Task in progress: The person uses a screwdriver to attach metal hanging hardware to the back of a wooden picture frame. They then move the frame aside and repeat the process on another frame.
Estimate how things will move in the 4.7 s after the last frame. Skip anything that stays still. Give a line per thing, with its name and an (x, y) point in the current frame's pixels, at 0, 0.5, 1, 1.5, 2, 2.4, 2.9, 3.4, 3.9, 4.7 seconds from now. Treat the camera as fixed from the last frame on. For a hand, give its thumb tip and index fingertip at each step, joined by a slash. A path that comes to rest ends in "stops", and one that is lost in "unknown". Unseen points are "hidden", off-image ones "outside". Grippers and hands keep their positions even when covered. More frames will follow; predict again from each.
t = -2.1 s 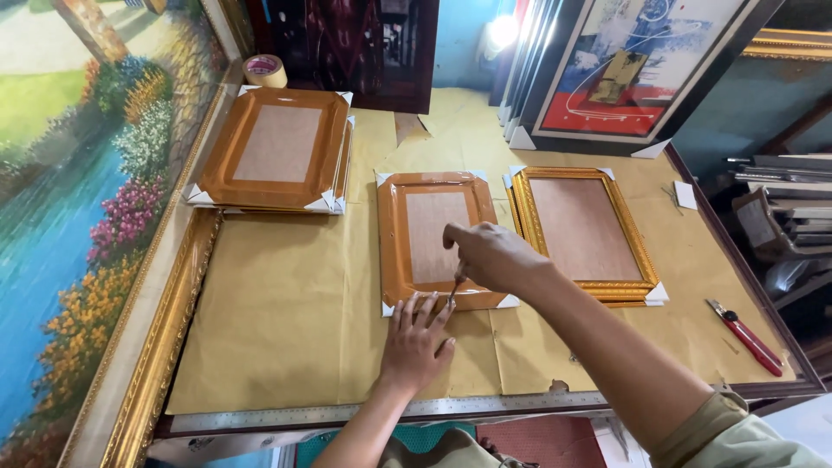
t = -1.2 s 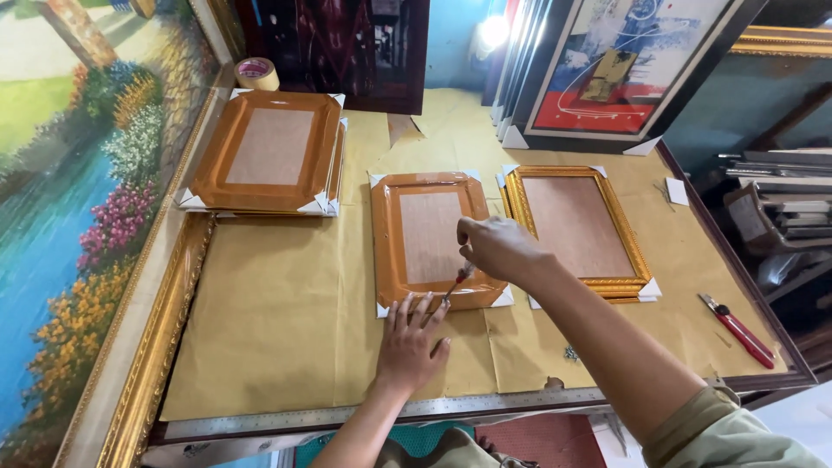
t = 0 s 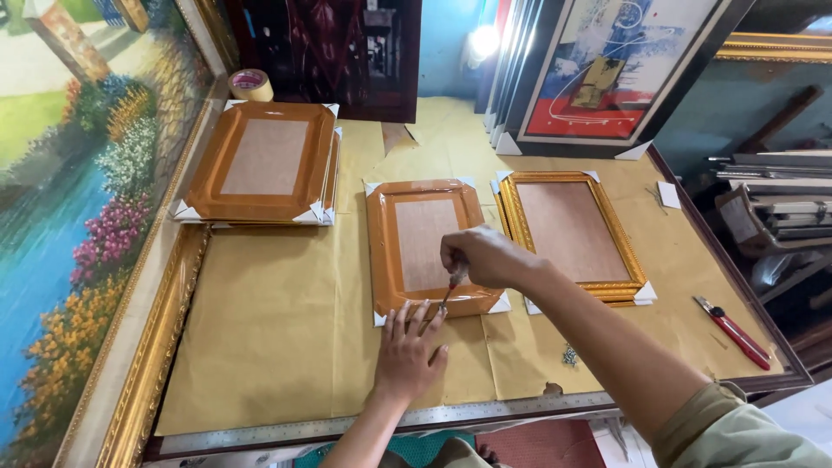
right hand: (477, 260)/(452, 271) (495, 261)/(479, 247) (480, 262)/(443, 276) (498, 262)/(473, 260) (483, 264)/(460, 280) (447, 260)/(477, 258) (476, 264)/(452, 277) (504, 266)/(475, 263) (456, 276)/(450, 285) (464, 270)/(455, 257)

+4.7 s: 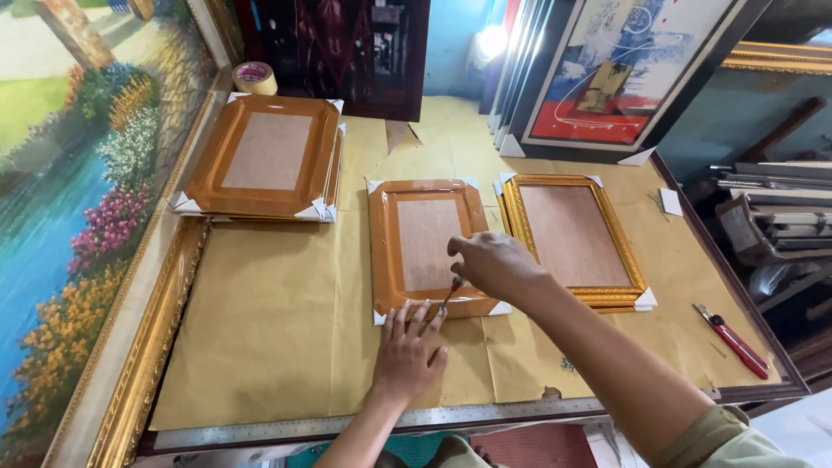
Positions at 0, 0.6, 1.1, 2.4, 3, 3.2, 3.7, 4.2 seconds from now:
left hand: (446, 348)/(445, 311) (446, 347)/(445, 310) (447, 348)/(445, 311) (446, 346)/(445, 310) (445, 345)/(442, 314) (446, 328)/(440, 317) (438, 308)/(436, 302) (439, 306)/(438, 307)
right hand: (468, 271)/(459, 258) (431, 280)/(452, 208) (456, 274)/(459, 264) (481, 261)/(444, 277) (450, 268)/(448, 259) (465, 274)/(450, 277) (441, 265)/(467, 262) (451, 290)/(454, 284)

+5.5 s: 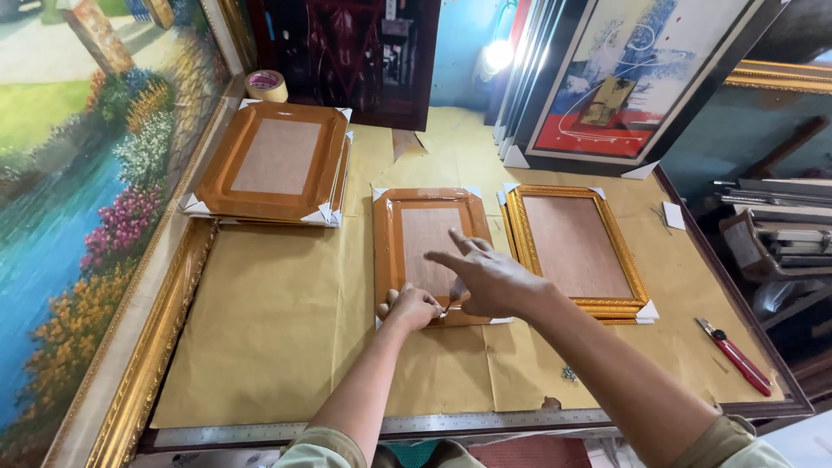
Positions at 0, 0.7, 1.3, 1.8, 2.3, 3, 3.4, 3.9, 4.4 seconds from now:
red-collared screwdriver: (456, 291) (456, 296) (462, 294) (458, 297) (462, 298) (473, 296) (492, 343) (478, 346) (478, 346)
small metal hanger: (442, 313) (443, 314) (444, 315) (444, 316) (445, 316) (444, 314) (446, 316) (459, 302) (418, 306)
left hand: (441, 312)/(441, 313) (441, 312)/(442, 312) (441, 313)/(442, 312) (441, 313)/(443, 314) (441, 313)/(443, 314) (442, 311)/(442, 313) (445, 312)/(444, 315) (456, 298)/(453, 303) (418, 307)/(415, 307)
right hand: (467, 308)/(431, 256) (457, 293)/(451, 263) (446, 268)/(478, 262) (468, 289)/(460, 289) (450, 270)/(476, 274) (499, 288)/(472, 288) (506, 359)/(508, 327) (473, 319)/(468, 321) (424, 299)/(421, 298)

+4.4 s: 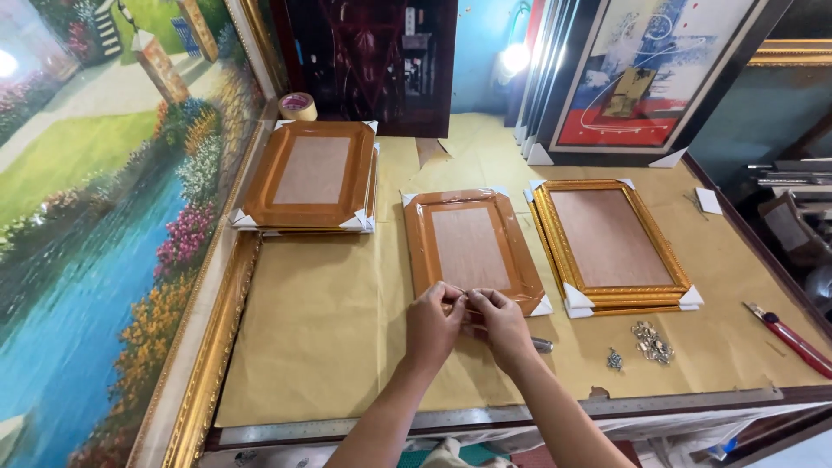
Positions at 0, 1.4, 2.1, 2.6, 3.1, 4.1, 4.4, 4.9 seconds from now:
gold picture frame with brown back: (471, 254) (503, 254) (503, 254) (503, 254) (503, 254) (453, 183) (387, 200) (340, 167)
small metal hanger: (464, 299) (640, 317) (619, 329) (678, 332) hidden hidden hidden hidden
left hand: (464, 301)/(460, 301) (648, 317)/(650, 306) (627, 332)/(623, 323) (676, 343)/(678, 325) (610, 322)/(606, 306) (449, 261)/(445, 244) (375, 249)/(378, 254) (316, 234)/(322, 238)
right hand: (467, 293)/(463, 293) (633, 328)/(638, 320) (633, 347)/(628, 337) (682, 346)/(678, 343) (639, 328)/(624, 325) (516, 261)/(500, 254) (442, 266)/(426, 269) (396, 197)/(389, 213)

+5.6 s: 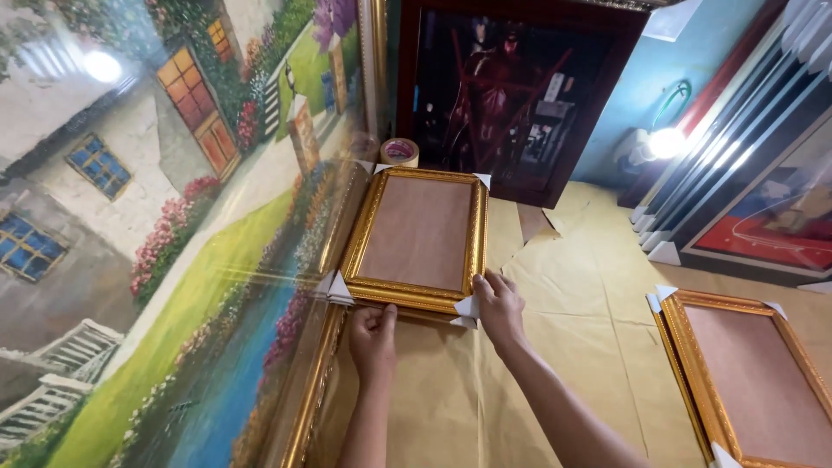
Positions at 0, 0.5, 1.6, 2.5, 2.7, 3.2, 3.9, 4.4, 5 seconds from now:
gold picture frame with brown back: (761, 383) (761, 383) (761, 383) (761, 383) (761, 383) (761, 383) (784, 394) (736, 316) (598, 349)
left hand: (391, 308)/(383, 313) (418, 287)/(409, 302) outside/(574, 466) outside/(577, 465) outside/(572, 463) outside/(642, 443) (766, 444)/(734, 416) (701, 438)/(674, 411) (595, 385)/(591, 364)
right hand: (477, 278)/(483, 271) (496, 288)/(490, 281) outside outside outside outside outside outside (698, 433)/(700, 396)

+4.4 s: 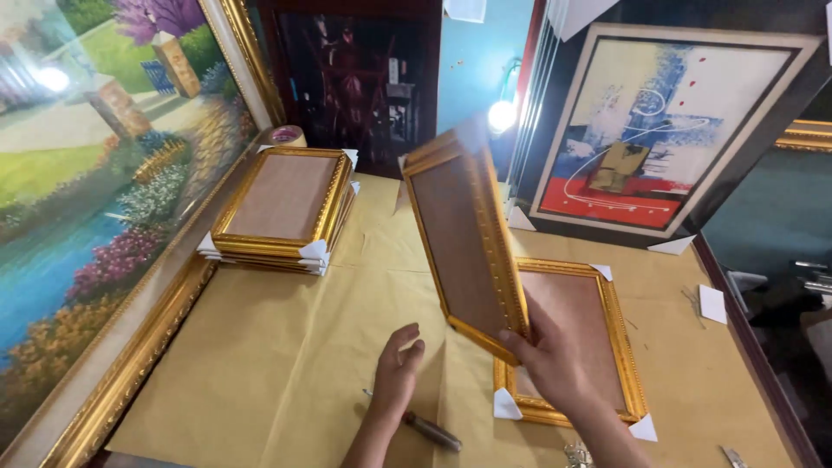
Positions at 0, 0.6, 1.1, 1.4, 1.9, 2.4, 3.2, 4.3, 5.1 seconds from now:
red-collared screwdriver: (419, 424) (419, 424) (419, 424) (419, 424) (412, 412) (436, 379) (412, 349) (402, 353) (400, 353)
gold picture frame with brown back: (465, 243) (371, 279) (410, 303) (405, 306) (399, 310) (386, 311) stops
left hand: (419, 344)/(419, 328) (310, 290)/(325, 279) (316, 273)/(348, 275) (302, 311)/(329, 311) (305, 331)/(311, 316) (365, 391)/(370, 361) (368, 406)/(378, 364) stops
right hand: (500, 333)/(504, 284) (415, 339)/(433, 313) (457, 338)/(442, 332) (386, 342)/(380, 351) (369, 436)/(385, 411) (409, 384)/(420, 381) (379, 350)/(388, 336) (365, 335)/(394, 349) (370, 354)/(389, 354)

